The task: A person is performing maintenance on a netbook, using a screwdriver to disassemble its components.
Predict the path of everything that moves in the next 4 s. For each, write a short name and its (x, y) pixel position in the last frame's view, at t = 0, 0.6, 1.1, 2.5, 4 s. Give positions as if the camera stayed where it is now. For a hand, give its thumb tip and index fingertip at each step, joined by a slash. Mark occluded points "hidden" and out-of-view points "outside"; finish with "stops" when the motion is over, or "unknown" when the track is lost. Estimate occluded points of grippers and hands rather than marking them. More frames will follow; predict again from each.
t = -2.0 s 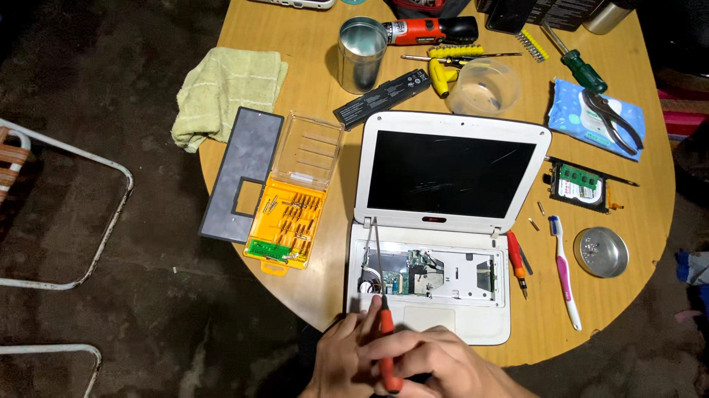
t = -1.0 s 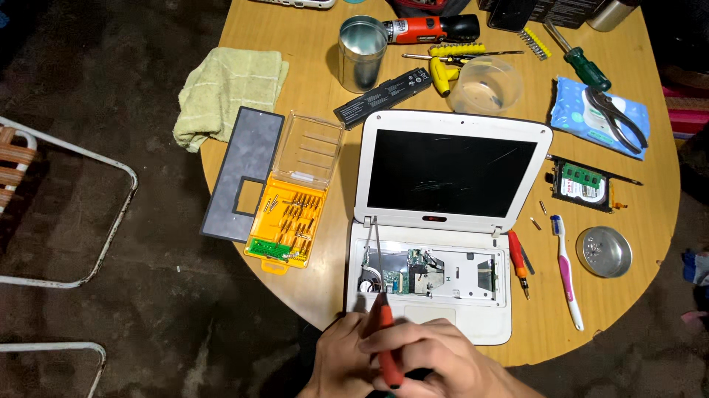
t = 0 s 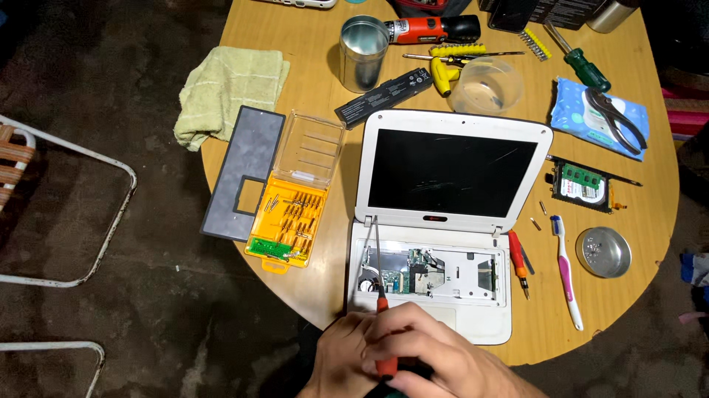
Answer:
long red-handled screwdriver: (382, 301) (388, 299) (383, 304) (384, 303) (694, 371)
left hand: (389, 345)/(385, 333) (393, 348)/(389, 331) (394, 350)/(391, 325) (389, 347)/(391, 321) (560, 335)/(556, 329)
right hand: (389, 379)/(373, 357) (401, 375)/(380, 355) outside/(376, 348) (383, 376)/(378, 344) outside/(688, 380)

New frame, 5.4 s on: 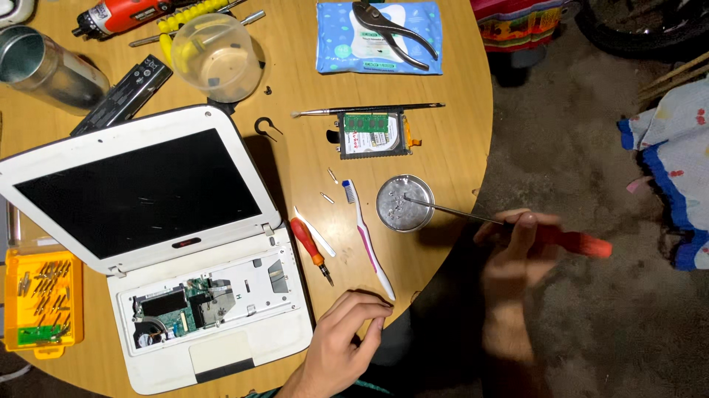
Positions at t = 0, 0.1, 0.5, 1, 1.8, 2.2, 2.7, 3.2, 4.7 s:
long red-handled screwdriver: (510, 224) (509, 225) (506, 225) (509, 225) (524, 224) (531, 228) (524, 226) (525, 225) (531, 231)
left hand: (380, 316)/(389, 314) (380, 316)/(388, 314) (380, 316)/(389, 314) (380, 316)/(388, 315) (381, 236)/(377, 220) (410, 216)/(406, 200) (408, 212)/(405, 202) (405, 210)/(404, 203) (406, 205)/(405, 197)
right hand: (528, 213)/(512, 223) (526, 212)/(511, 223) (522, 213)/(508, 221) (528, 213)/(517, 225) (566, 213)/(541, 219) (574, 221)/(546, 225) (562, 217)/(536, 221) (565, 218)/(539, 221) (572, 228)/(544, 227)

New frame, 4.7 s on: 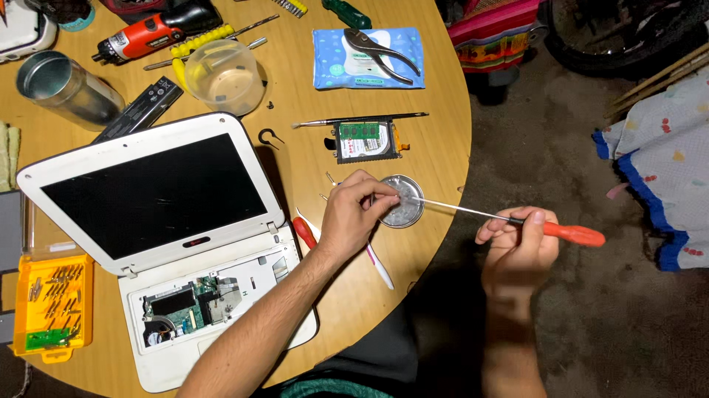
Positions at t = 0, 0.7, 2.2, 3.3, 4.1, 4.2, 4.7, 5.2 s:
long red-handled screwdriver: (510, 219) (503, 221) (336, 291) (312, 290) (344, 288) (355, 284) (371, 287) (379, 286)
left hand: (397, 200)/(396, 193) (396, 202)/(393, 201) (272, 265)/(266, 247) (265, 270)/(263, 247) (239, 261)/(238, 236) (243, 261)/(244, 241) (261, 267)/(264, 255) (270, 271)/(271, 266)
right hand: (545, 213)/(521, 215) (538, 213)/(516, 217) (341, 291)/(343, 289) (313, 293)/(315, 289) (358, 289)/(356, 287) (370, 285)/(367, 284) (389, 286)/(381, 288) (402, 283)/(391, 284)

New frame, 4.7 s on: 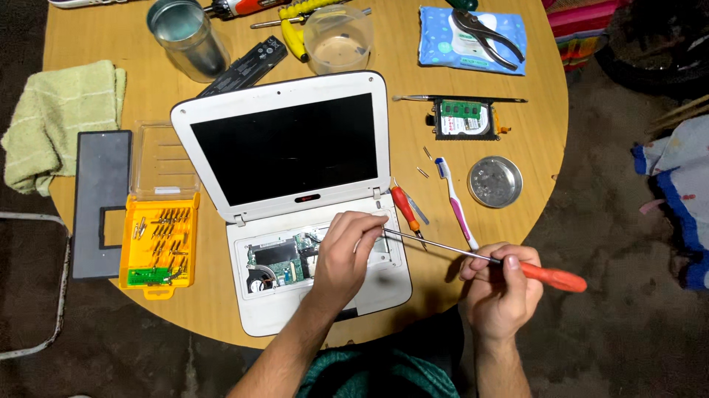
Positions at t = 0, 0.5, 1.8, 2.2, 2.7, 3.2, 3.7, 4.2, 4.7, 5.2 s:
long red-handled screwdriver: (489, 259) (490, 260) (483, 256) (486, 256) (570, 250) (563, 229) (567, 234) (613, 247) (597, 235) (567, 236)
left hand: (379, 229)/(383, 218) (387, 234)/(389, 230) (384, 235)/(389, 232) (388, 238)/(391, 234) (396, 240)/(398, 235) (398, 244)/(399, 239) (398, 243)/(400, 239) (482, 187)/(475, 186) (504, 192)/(517, 176) (458, 200)/(465, 192)
right hand: (511, 259)/(499, 261) (517, 258)/(502, 259) (508, 253)/(494, 256) (512, 253)/(498, 255) (586, 250)/(566, 244) (579, 230)/(572, 230) (585, 236)/(575, 238) (640, 251)/(619, 249) (638, 239)/(616, 237) (610, 236)/(587, 234)

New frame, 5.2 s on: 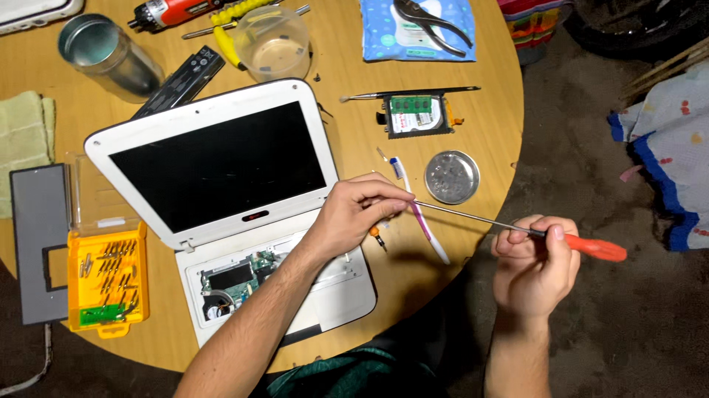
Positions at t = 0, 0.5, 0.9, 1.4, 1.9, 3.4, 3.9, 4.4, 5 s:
long red-handled screwdriver: (523, 230) (517, 240) (507, 241) (497, 245) (411, 263) (379, 278) (361, 284) (350, 297) (335, 296)
left hand: (407, 206)/(414, 196) (401, 216)/(408, 208) (396, 223)/(405, 190) (390, 240)/(392, 191) (308, 215)/(309, 207) (353, 334)/(337, 296) (368, 305)/(368, 299) (360, 303)/(358, 288) (355, 279)/(362, 270)
right hand: (563, 228)/(542, 226) (550, 237)/(533, 237) (536, 239)/(520, 239) (525, 242)/(510, 243) (426, 269)/(414, 265) (373, 276)/(375, 276) (361, 291)/(356, 276) (348, 358)/(362, 365) (342, 379)/(337, 376)

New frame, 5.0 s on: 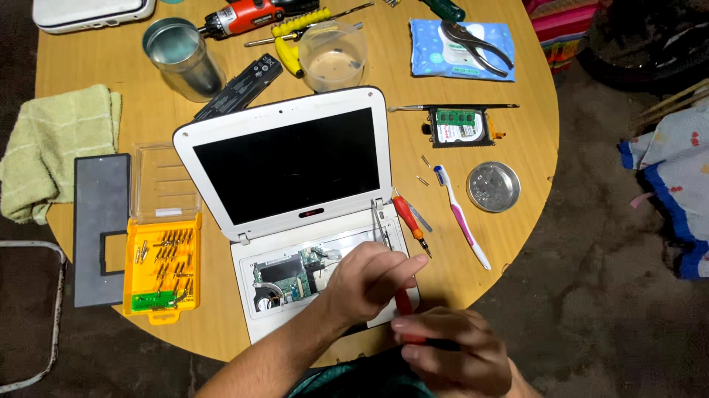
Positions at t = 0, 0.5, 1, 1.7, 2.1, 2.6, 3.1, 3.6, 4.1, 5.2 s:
long red-handled screwdriver: (398, 284) (399, 286) (400, 286) (403, 286) (401, 285) (397, 284) (403, 279) (409, 281) (409, 281) (407, 273)
left hand: (409, 273)/(421, 263) (413, 288)/(402, 284) (407, 287)/(402, 299) (402, 277)/(415, 271) (407, 276)/(411, 268) (400, 267)/(412, 260) (393, 257)/(414, 250) (399, 272)/(412, 271) (401, 279)/(419, 275) (402, 266)/(408, 250)
right hand: (413, 360)/(411, 355) (420, 377)/(405, 361) (424, 370)/(411, 356) (387, 348)/(421, 340) (391, 355)/(421, 345) (391, 349)/(419, 340) (420, 357)/(412, 357) (402, 365)/(432, 341) (409, 358)/(449, 347) (438, 342)/(434, 327)

